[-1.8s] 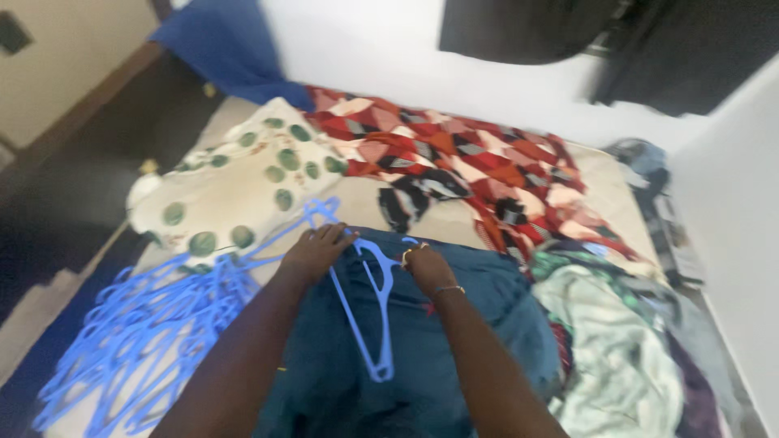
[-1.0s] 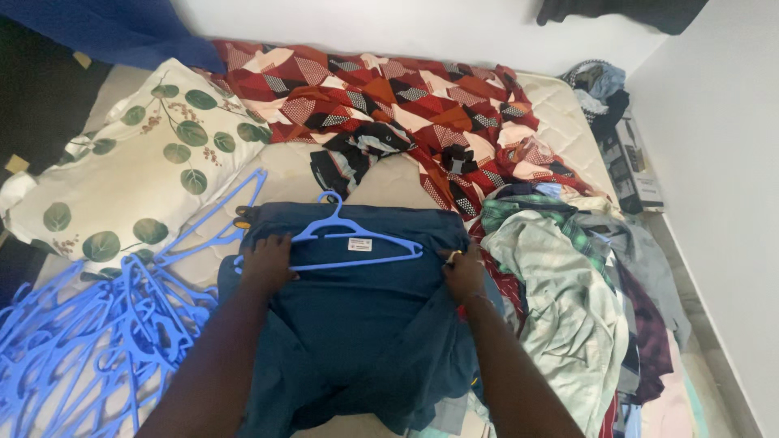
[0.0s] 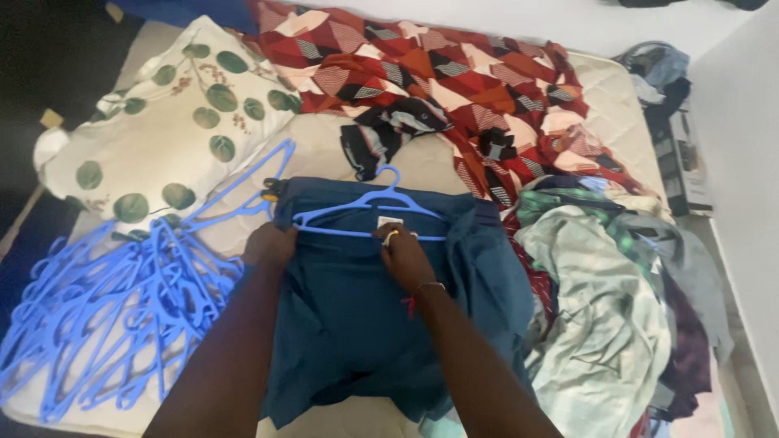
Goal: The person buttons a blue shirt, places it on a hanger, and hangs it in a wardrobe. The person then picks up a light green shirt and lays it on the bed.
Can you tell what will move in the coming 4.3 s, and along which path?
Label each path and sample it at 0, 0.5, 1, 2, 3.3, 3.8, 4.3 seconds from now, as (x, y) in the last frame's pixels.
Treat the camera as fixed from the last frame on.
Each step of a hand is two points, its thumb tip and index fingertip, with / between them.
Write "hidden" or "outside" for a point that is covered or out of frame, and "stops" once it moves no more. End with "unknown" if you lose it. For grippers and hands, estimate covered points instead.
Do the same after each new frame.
blue plastic hanger: (380, 214) (388, 210) (392, 203) (385, 217) stops
dark blue button-up shirt: (396, 304) (391, 307) (378, 303) (375, 300) (373, 311) (366, 310) (365, 312)
left hand: (300, 227)/(280, 232) (347, 242)/(329, 220) (372, 260)/(368, 244) (349, 213)/(338, 200) (336, 342)/(309, 316) (310, 373)/(292, 356) (312, 421)/(321, 394)
right hand: (383, 247)/(376, 242) (361, 265)/(358, 246) (363, 263)/(354, 252) (424, 233)/(437, 218) (352, 278)/(353, 258) (370, 271)/(356, 254) (353, 284)/(354, 257)

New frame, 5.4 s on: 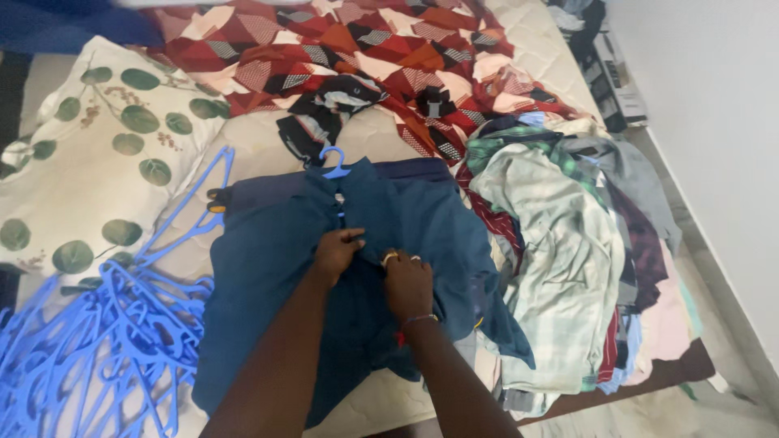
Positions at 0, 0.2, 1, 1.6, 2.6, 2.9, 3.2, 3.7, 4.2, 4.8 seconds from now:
dark blue button-up shirt: (353, 282) (353, 284) (360, 290) (364, 287) (372, 283) (369, 284) (370, 284) (365, 283) (357, 279) (359, 279)
left hand: (364, 243)/(364, 230) (361, 249)/(365, 236) (361, 256)/(370, 243) (388, 264)/(385, 249) (366, 246)/(368, 237) (366, 249)/(362, 242) (364, 253)/(361, 249) (355, 249)/(357, 245) stops
right hand: (389, 270)/(388, 260) (403, 276)/(400, 260) (416, 363)/(419, 348) (406, 313)/(403, 291) (379, 246)/(387, 235) (379, 231)/(383, 228) (367, 244)/(381, 239) (365, 257)/(371, 235) (359, 240)/(369, 237) (363, 242)/(367, 240)

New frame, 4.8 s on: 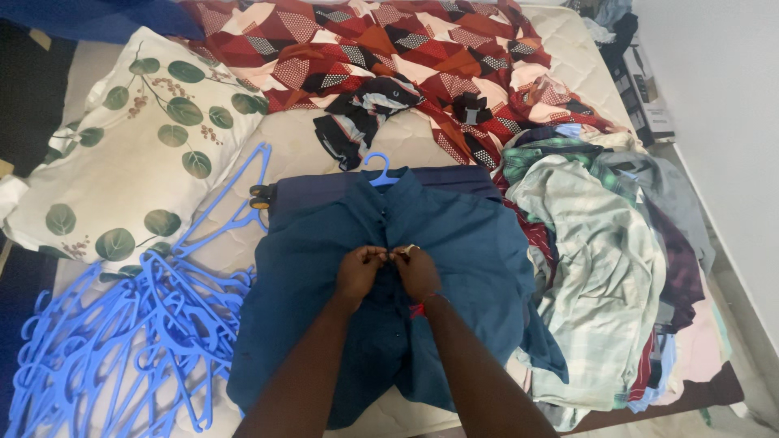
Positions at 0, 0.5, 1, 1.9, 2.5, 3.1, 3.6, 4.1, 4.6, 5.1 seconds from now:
blue plastic hanger: (382, 179) (382, 179) (382, 179) (382, 179) (382, 175) (371, 162) stops
left hand: (383, 256)/(387, 254) (381, 255)/(385, 252) (384, 250)/(380, 252) (378, 271)/(355, 240) (376, 258)/(357, 227) (401, 282)/(393, 268) (386, 286)/(378, 267) (382, 272)/(387, 266) (385, 274)/(380, 272) (379, 270)/(383, 270)
right hand: (394, 255)/(396, 252) (394, 258)/(394, 254) (391, 259)/(395, 256) (411, 257)/(421, 232) (418, 236)/(426, 213) (406, 265)/(412, 263) (406, 257)/(408, 252) (398, 265)/(403, 260) (394, 271)/(397, 268) (396, 269)/(395, 265)

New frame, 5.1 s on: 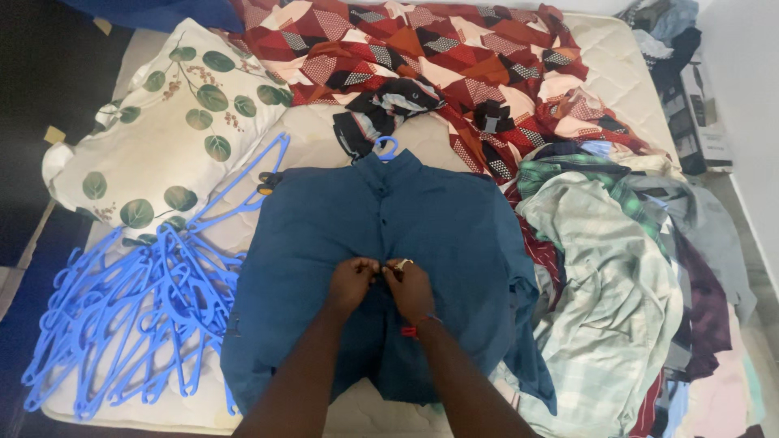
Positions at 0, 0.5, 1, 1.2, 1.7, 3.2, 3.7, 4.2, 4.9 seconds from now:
left hand: (374, 266)/(379, 267) (371, 270)/(377, 272) (378, 267)/(379, 273) (375, 268)/(373, 268) (366, 290)/(360, 268) (369, 299)/(369, 287) (368, 301)/(371, 291) (370, 296)/(371, 290) (374, 293)/(375, 291)
right hand: (387, 268)/(389, 264) (381, 275)/(381, 272) (382, 276)/(384, 273) (383, 275)/(384, 267) (402, 287)/(398, 267) (393, 282)/(397, 275) (386, 296)/(391, 290) (382, 294)/(395, 291) (400, 286)/(403, 282)

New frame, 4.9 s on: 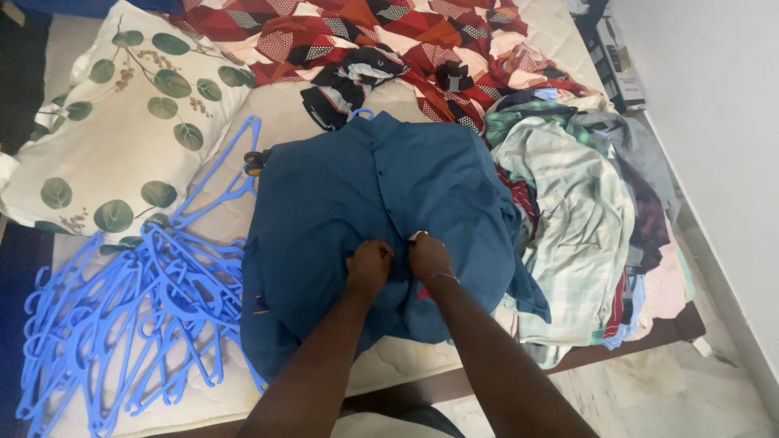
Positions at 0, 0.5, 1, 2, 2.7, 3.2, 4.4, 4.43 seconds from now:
right hand: (412, 244)/(413, 240) (409, 243)/(416, 241) (411, 249)/(416, 251) (406, 248)/(406, 245) (402, 254)/(401, 246) (406, 252)/(404, 248) (404, 261)/(404, 253) (404, 262)/(404, 253)

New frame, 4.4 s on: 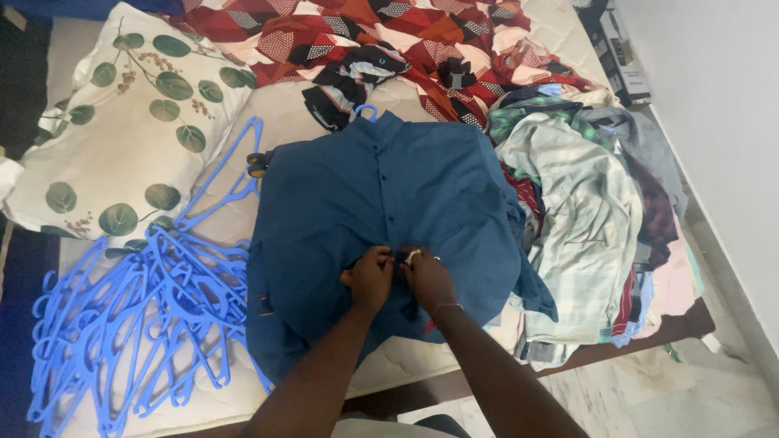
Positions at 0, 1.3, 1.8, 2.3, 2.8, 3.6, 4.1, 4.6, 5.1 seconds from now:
dark blue button-up shirt: (391, 231) (389, 234) (393, 234) (393, 237) (389, 248) (389, 242) (387, 244) (390, 240) (385, 245)
left hand: (389, 259)/(385, 250) (349, 239)/(326, 209) (356, 220)/(357, 200) (399, 252)/(397, 244) (386, 273)/(388, 268) (389, 267)/(389, 258) (386, 264)/(386, 258) (389, 263)/(391, 265) (380, 274)/(382, 266)
right hand: (403, 263)/(403, 254) (419, 240)/(427, 208) (426, 222)/(416, 209) (413, 253)/(419, 248) (405, 250)/(412, 246) (401, 265)/(403, 262) (402, 266)/(398, 265) (399, 269)/(397, 267) (405, 271)/(400, 268)

